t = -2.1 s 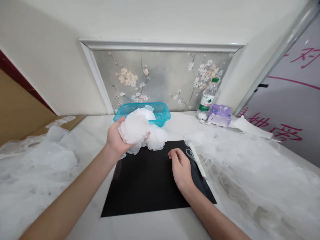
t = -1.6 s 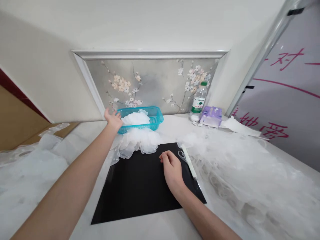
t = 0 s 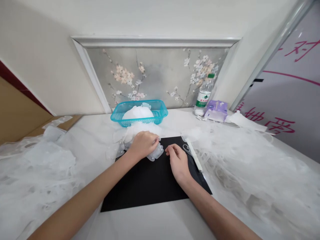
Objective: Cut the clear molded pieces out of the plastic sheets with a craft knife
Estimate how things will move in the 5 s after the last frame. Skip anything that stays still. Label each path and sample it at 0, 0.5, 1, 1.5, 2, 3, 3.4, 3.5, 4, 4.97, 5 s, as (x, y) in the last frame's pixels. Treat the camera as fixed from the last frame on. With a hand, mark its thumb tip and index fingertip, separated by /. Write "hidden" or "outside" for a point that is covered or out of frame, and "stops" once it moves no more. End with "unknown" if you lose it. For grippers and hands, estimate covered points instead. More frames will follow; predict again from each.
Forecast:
stack of clear molded pieces: hidden (133, 143) (115, 142) (127, 147) (132, 150) (148, 167) (149, 168) (145, 160) (127, 143) (149, 176) (149, 176)
clear molded plastic piece: (155, 152) (151, 151) (151, 151) (153, 150) (143, 173) (146, 166) hidden hidden hidden hidden hidden
clear molded plastic piece: hidden hidden hidden hidden (149, 150) (149, 150) (152, 150) (152, 151) (155, 151) (147, 176) (146, 176)
left hand: (159, 141)/(157, 143) (129, 137)/(133, 134) (110, 138)/(122, 135) (120, 127)/(140, 127) (125, 131)/(143, 131) (143, 146)/(159, 149) (141, 142)/(162, 146) (134, 136)/(156, 138) (111, 121)/(137, 119) (143, 144)/(167, 155) (143, 145)/(167, 156)
right hand: (170, 146)/(167, 153) (159, 158)/(157, 159) (157, 160)/(154, 157) (162, 153)/(161, 154) (156, 171)/(149, 169) (153, 157)/(154, 160) (167, 148)/(169, 146) (168, 146)/(169, 146) (158, 159)/(157, 161) (156, 160)/(154, 161) (156, 160)/(153, 161)

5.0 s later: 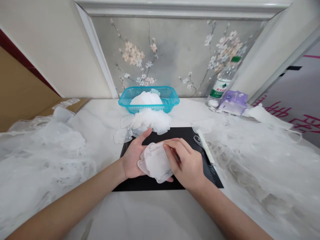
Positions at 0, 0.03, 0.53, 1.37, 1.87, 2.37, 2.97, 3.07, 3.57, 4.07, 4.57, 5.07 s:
stack of clear molded pieces: (156, 162) (156, 162) (158, 161) (156, 157) (147, 128) (148, 97) stops
stack of clear molded pieces: hidden hidden hidden hidden hidden hidden hidden hidden hidden hidden (138, 138) (146, 131)
left hand: (153, 130)/(179, 143) (153, 130)/(179, 144) (150, 127)/(177, 139) (146, 123)/(175, 134) (135, 101)/(162, 107) (114, 76)/(119, 75) (149, 125)/(149, 116) (143, 121)/(148, 119) (161, 150)/(164, 151) (157, 153)/(156, 124) (146, 134)/(142, 133) (146, 122)/(140, 127)
right hand: (168, 147)/(164, 148) (168, 147)/(164, 148) (193, 134)/(185, 139) (187, 138)/(185, 143) (184, 137)/(182, 143) (184, 132)/(181, 140) (181, 133)/(179, 142) stops

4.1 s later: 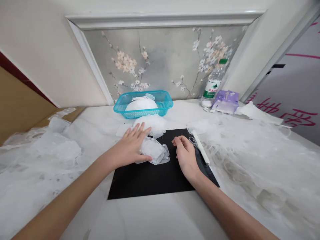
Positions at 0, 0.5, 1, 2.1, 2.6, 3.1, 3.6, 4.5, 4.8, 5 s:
stack of clear molded pieces: hidden (134, 144) (141, 137) (128, 123) (140, 136) (142, 139) (154, 164) (150, 150) stops
clear molded plastic piece: hidden (140, 159) (140, 159) (140, 159) (139, 164) (148, 182) (154, 162) hidden hidden hidden
left hand: (153, 158)/(152, 129) (141, 140)/(138, 138) (139, 128)/(135, 134) (125, 114)/(129, 109) (129, 112)/(152, 114) (130, 112)/(154, 113) (158, 139)/(170, 156) (145, 126)/(164, 136) stops
right hand: (176, 138)/(174, 144) (176, 138)/(174, 144) (176, 138)/(174, 144) (150, 165)/(145, 165) (147, 170)/(143, 164) (157, 169)/(151, 172) (168, 151)/(163, 147) (152, 166)/(152, 160) (157, 162)/(155, 162) (157, 161)/(155, 160)

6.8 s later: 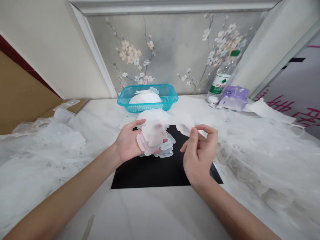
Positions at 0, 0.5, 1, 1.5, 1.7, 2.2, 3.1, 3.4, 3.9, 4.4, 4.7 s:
stack of clear molded pieces: (151, 137) (152, 138) (155, 136) (155, 133) (152, 128) (150, 128) (154, 130) (154, 130) (156, 134) (156, 135) (150, 131)
clear molded plastic piece: (185, 127) (160, 136) hidden hidden hidden hidden hidden hidden hidden hidden hidden
clear molded plastic piece: hidden hidden hidden hidden (163, 142) (176, 131) hidden hidden hidden hidden hidden
clear molded plastic piece: (165, 151) (165, 151) (165, 151) (165, 151) (165, 151) (165, 151) (165, 151) (165, 151) (166, 150) (169, 147) (170, 143)
left hand: (146, 121)/(163, 126) (144, 116)/(164, 123) (152, 136)/(163, 116) (156, 142)/(163, 119) (152, 137)/(157, 114) (150, 137)/(155, 115) (152, 135)/(155, 115) (151, 132)/(156, 115) (151, 133)/(159, 116) (151, 134)/(160, 119) (147, 129)/(154, 117)
right hand: (195, 132)/(194, 130) (172, 145)/(170, 135) (169, 144)/(168, 139) (166, 146)/(164, 142) (171, 142)/(168, 145) (189, 130)/(182, 134) (170, 141)/(170, 138) (167, 145)/(166, 143) (172, 140)/(173, 139) (175, 135)/(179, 136) (176, 136)/(180, 136)

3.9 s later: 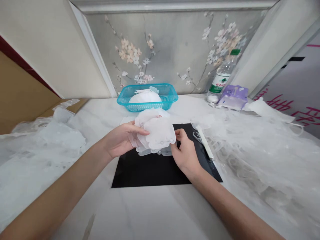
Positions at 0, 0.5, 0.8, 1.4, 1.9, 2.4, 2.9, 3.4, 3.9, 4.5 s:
stack of clear molded pieces: (155, 133) (156, 134) (150, 130) (145, 129) (152, 135) (154, 138) (156, 138) (155, 138) (151, 123) (146, 96)
clear molded plastic piece: (166, 149) (169, 146) (170, 142) (173, 138) (158, 135) hidden hidden hidden hidden hidden
left hand: (151, 132)/(159, 115) (151, 133)/(160, 118) (147, 128)/(154, 116) (145, 127)/(150, 118) (150, 138)/(159, 128) (150, 137)/(158, 126) (150, 137)/(158, 124) (151, 137)/(158, 124) (148, 122)/(154, 115) (133, 91)/(127, 81)
right hand: (172, 139)/(172, 139) (175, 135)/(179, 135) (176, 135)/(180, 136) (179, 131)/(179, 134) (157, 150)/(152, 142) (179, 132)/(174, 138) (177, 133)/(175, 142) (178, 133)/(174, 141) (175, 133)/(171, 143) (173, 133)/(169, 143)

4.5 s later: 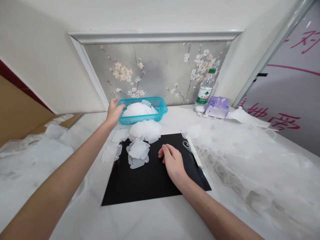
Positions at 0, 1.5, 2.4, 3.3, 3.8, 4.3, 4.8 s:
stack of clear molded pieces: hidden (118, 144) (129, 156) (127, 156) (125, 151) (135, 160) (135, 165)
clear molded plastic piece: (138, 150) (145, 159) (166, 144) (131, 156) hidden hidden hidden
clear molded plastic piece: hidden hidden (145, 155) (145, 155) (149, 151) (133, 157) hidden
left hand: (126, 107)/(121, 99) (116, 128)/(136, 130) (130, 138)/(146, 139) (123, 131)/(147, 134) (120, 130)/(141, 130) (132, 140)/(148, 143) (130, 137)/(154, 142)
right hand: (163, 145)/(160, 156) (147, 168)/(146, 169) (176, 142)/(174, 143) (153, 162)/(150, 162) (157, 152)/(157, 158) (151, 163)/(145, 158) (169, 144)/(166, 145)

